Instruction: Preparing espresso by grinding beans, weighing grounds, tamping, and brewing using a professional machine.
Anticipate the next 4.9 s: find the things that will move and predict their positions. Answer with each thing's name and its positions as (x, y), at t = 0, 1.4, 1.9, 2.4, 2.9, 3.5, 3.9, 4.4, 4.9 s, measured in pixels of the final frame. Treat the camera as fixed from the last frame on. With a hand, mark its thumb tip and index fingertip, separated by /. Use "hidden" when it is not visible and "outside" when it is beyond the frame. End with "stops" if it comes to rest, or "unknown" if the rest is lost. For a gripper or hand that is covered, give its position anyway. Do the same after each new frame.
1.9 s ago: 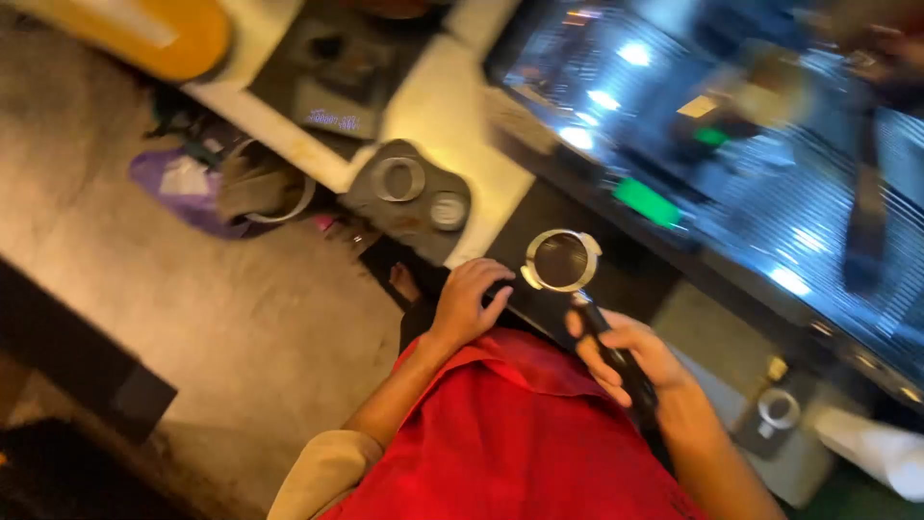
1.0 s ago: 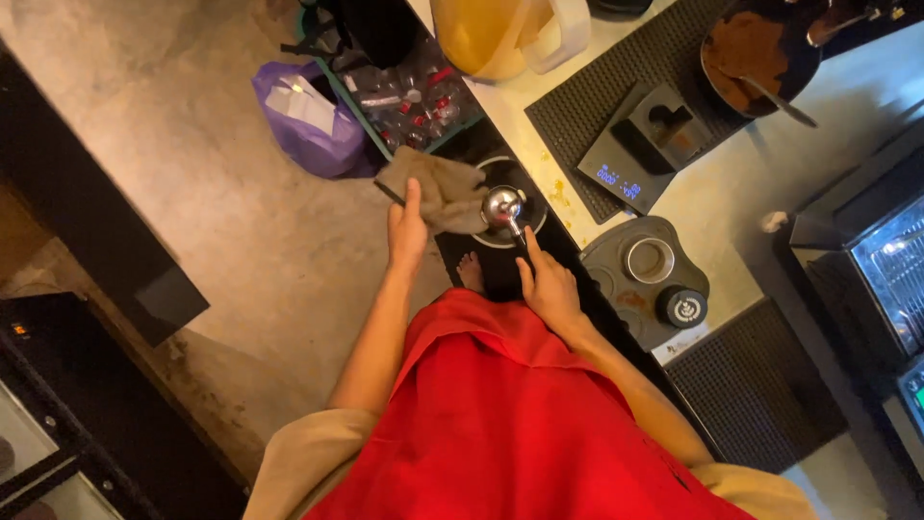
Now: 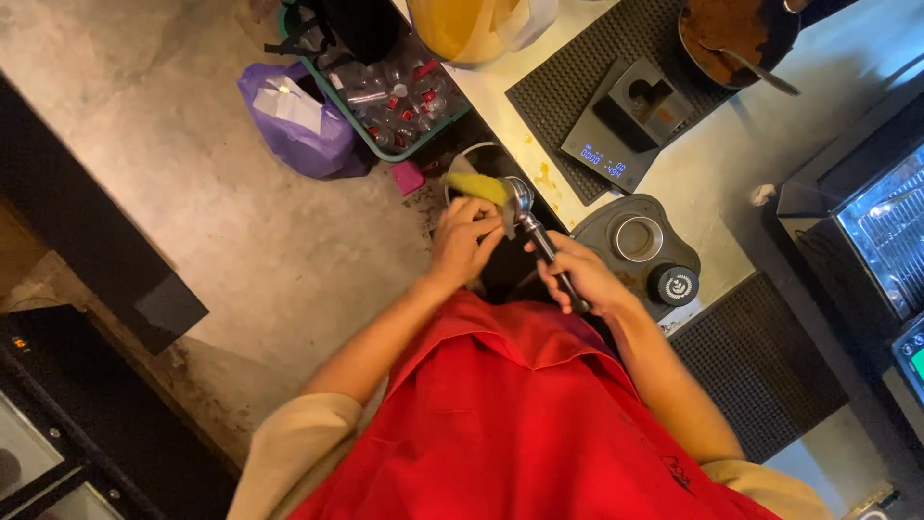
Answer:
portafilter with black handle: (536, 234) (510, 215) (632, 299) (745, 338) (755, 163) (718, 102) stops
brown cleaning cloth: (481, 189) (428, 190) (473, 196) stops
metal dosing ring: (638, 238) (638, 238) (638, 238) (713, 290) (744, 123) (680, 78) stops
metal spoon: (756, 69) (756, 69) (756, 69) (756, 69) (756, 69) (756, 69) (756, 69) (756, 69) (756, 42)
left hand: (503, 228)/(502, 233) (384, 190)/(383, 205) (650, 263)/(661, 231) (693, 329)/(739, 255) (625, 151)/(672, 50) (612, 144)/(652, 54) (567, 92)/(579, 51) (609, 231)/(639, 182) (601, 207)/(629, 162)
right hand: (549, 268)/(529, 248) (518, 250)/(521, 214) (626, 325)/(624, 309) (741, 361)/(729, 346) (740, 180)/(742, 165) (673, 164)/(684, 153) (748, 132)/(784, 107) (780, 75)/(806, 72) (788, 39)/(788, 34)

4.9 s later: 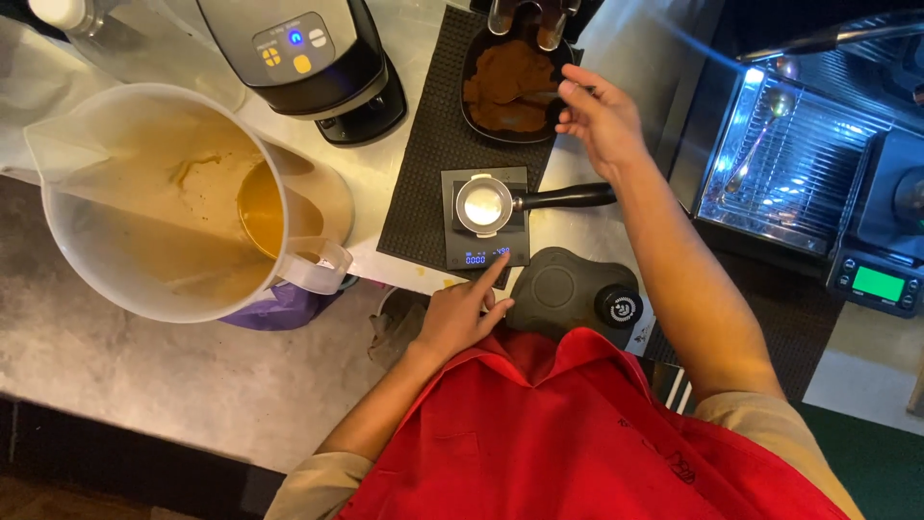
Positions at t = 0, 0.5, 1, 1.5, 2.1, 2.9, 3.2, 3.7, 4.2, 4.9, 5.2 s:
metal spoon: (540, 97) (545, 92) (551, 86) (561, 94) (558, 151) (557, 105) (572, 92) (569, 198) (560, 97) (559, 185) (574, 171)
left hand: (508, 303)/(506, 255) (403, 251)/(406, 238) (411, 228)/(414, 217) (422, 221)/(426, 215) (424, 217)/(427, 217) (439, 221)/(428, 197) stops
right hand: (560, 88)/(562, 70) (600, 97)/(589, 76) (595, 87)/(578, 77) (587, 85)/(571, 82) (610, 129)/(593, 121) (589, 97)/(580, 91) (614, 86)/(601, 76) (611, 207)/(600, 204) (594, 92)/(581, 85) (607, 183)/(594, 173) (630, 165)/(616, 151)

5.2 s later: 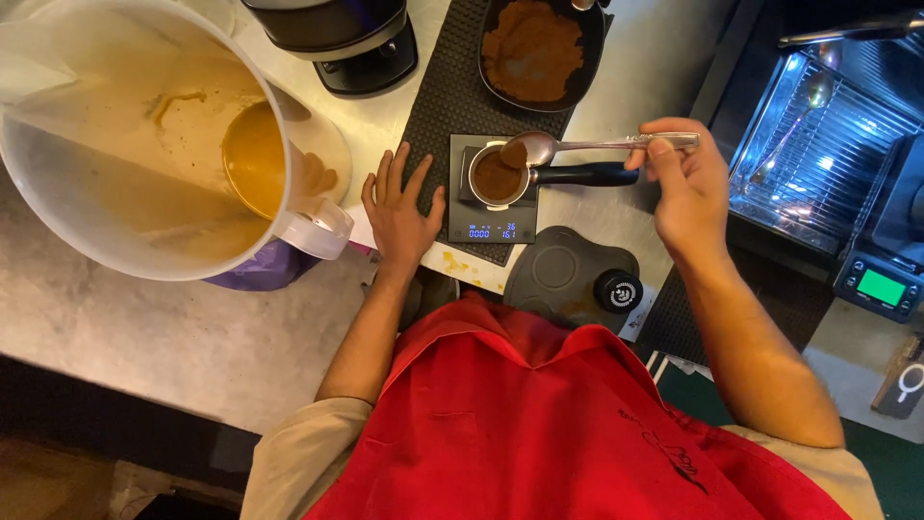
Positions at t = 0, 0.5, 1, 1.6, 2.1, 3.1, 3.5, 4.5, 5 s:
portafilter with black handle: (544, 175) (544, 175) (544, 175) (544, 175) (544, 175) (544, 175) (544, 175) (607, 289) (562, 360)
metal dosing ring: (498, 173) (498, 173) (498, 173) (498, 173) (498, 173) (498, 173) (498, 173) (585, 259) (623, 351)
metal spoon: (595, 144) (574, 171) (600, 78) (605, 103) (603, 81) (594, 147) (577, 57) (568, 40) (568, 40)
left hand: (440, 187)/(431, 159) (440, 187)/(431, 159) (438, 188)/(431, 159) (438, 188)/(430, 159) (439, 189)/(431, 159) (442, 188)/(432, 161) (441, 188)/(432, 161) (474, 245)/(479, 230) (597, 377)/(639, 333)
right hand: (656, 142)/(643, 126) (623, 179)/(611, 178) (648, 74)/(638, 63) (663, 98)/(652, 90) (653, 77)/(646, 68) (652, 144)/(644, 137) (611, 67)/outside (607, 302)/(598, 322) (552, 372)/(542, 384)

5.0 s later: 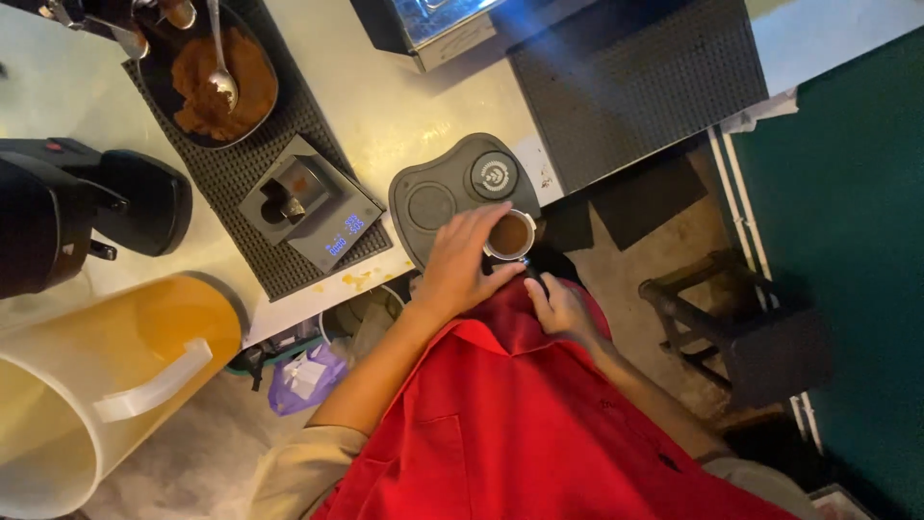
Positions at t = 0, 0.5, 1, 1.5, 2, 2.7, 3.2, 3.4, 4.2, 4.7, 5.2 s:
portafilter with black handle: (525, 264) (529, 257) (533, 251) (532, 250) (535, 250) (459, 248) (145, 245) (116, 242) (113, 248) (325, 276) (652, 114)
metal dosing ring: (505, 233) (472, 223) (443, 214) stops
round black coffee distributor: (494, 175) (494, 175) (498, 217) (506, 234) (511, 233) (490, 172) stops
left hand: (520, 269)/(510, 202) (467, 217)/(456, 158) (510, 260)/(497, 191) (529, 260)/(502, 222) (529, 271)/(535, 217) (463, 224)/(416, 184) (293, 264)/(276, 260) (290, 258)/(270, 246) (288, 260)/(277, 249) (260, 280)/(237, 266) (696, 103)/(667, 46)
right hand: (525, 282)/(535, 295) (539, 271)/(552, 285) (544, 264)/(558, 278) (546, 263)/(558, 273) (546, 263)/(558, 275) (482, 259)/(494, 267) (173, 257)/(200, 266) (124, 259)/(160, 259) (124, 271)/(157, 262) (361, 289)/(387, 298) (682, 125)/(666, 126)

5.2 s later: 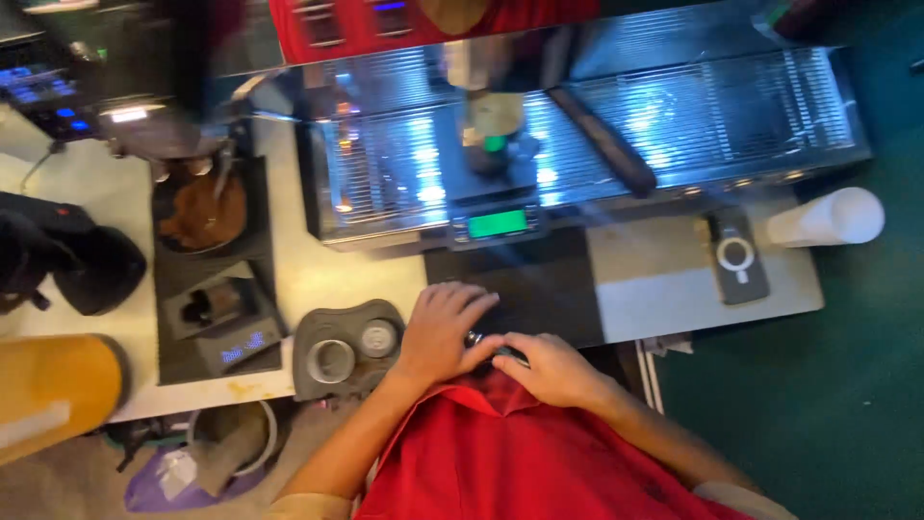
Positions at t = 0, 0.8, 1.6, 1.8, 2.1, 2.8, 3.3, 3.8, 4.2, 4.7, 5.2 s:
portafilter with black handle: (476, 339) (543, 303) (475, 310) (481, 313) (482, 310) (489, 311) (585, 297) (750, 107) (733, 54) (838, 72) (845, 79)
left hand: (504, 342)/(497, 297) (485, 320)/(487, 332) (492, 328)/(489, 333) (495, 329)/(491, 332) (493, 331)/(486, 326) (498, 329)/(498, 331) (580, 314)/(584, 297) (624, 284)/(620, 261) (632, 273)/(623, 259) (639, 273)/(637, 252) (478, 250)/(424, 207)
right hand: (496, 354)/(496, 349) (563, 318)/(558, 300) (539, 315)/(543, 274) (539, 315)/(544, 274) (635, 236)/(635, 217) (667, 240)/(661, 226) (560, 351)/(557, 306) (684, 168)/(702, 107) (690, 88)/(697, 42) (861, 77)/(809, 62) (541, 217)/(548, 171)

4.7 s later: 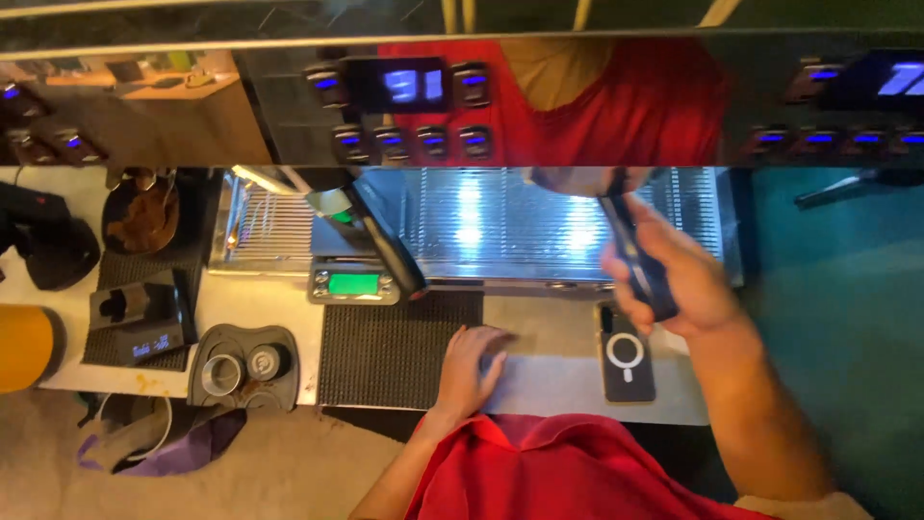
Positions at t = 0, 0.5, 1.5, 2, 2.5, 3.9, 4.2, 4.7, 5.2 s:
portafilter with black handle: (372, 228) (372, 228) (372, 228) (372, 228) (372, 228) (290, 201) (309, 218) (196, 396) (128, 432)
brown cleaning cloth: (133, 436) (133, 436) (133, 436) (133, 436) (133, 436) (133, 436) (133, 436) (133, 436) (113, 439)
black scale with green display: (357, 248) (356, 244) (520, 245) (534, 248) (534, 248) (534, 248) (534, 248) hidden hidden
steel pitcher: (338, 207) (343, 207) (532, 201) (540, 200) (540, 200) (540, 200) (540, 200) hidden hidden
left hand: (500, 354)/(502, 333) (332, 304)/(298, 256) (495, 306)/(468, 252) (479, 319)/(450, 293) (483, 329)/(485, 323) (273, 371)/(283, 363) (275, 391)/(284, 384) (138, 474)/(159, 467) (74, 453)/(102, 440)
right hand: (649, 223)/(617, 198) (400, 284)/(423, 242) (572, 285)/(574, 249) (709, 266)/(704, 239) (807, 384)/(852, 327) (261, 217)/(288, 189) (281, 247)/(303, 217) (211, 405)/(203, 411) (151, 444)/(129, 422)

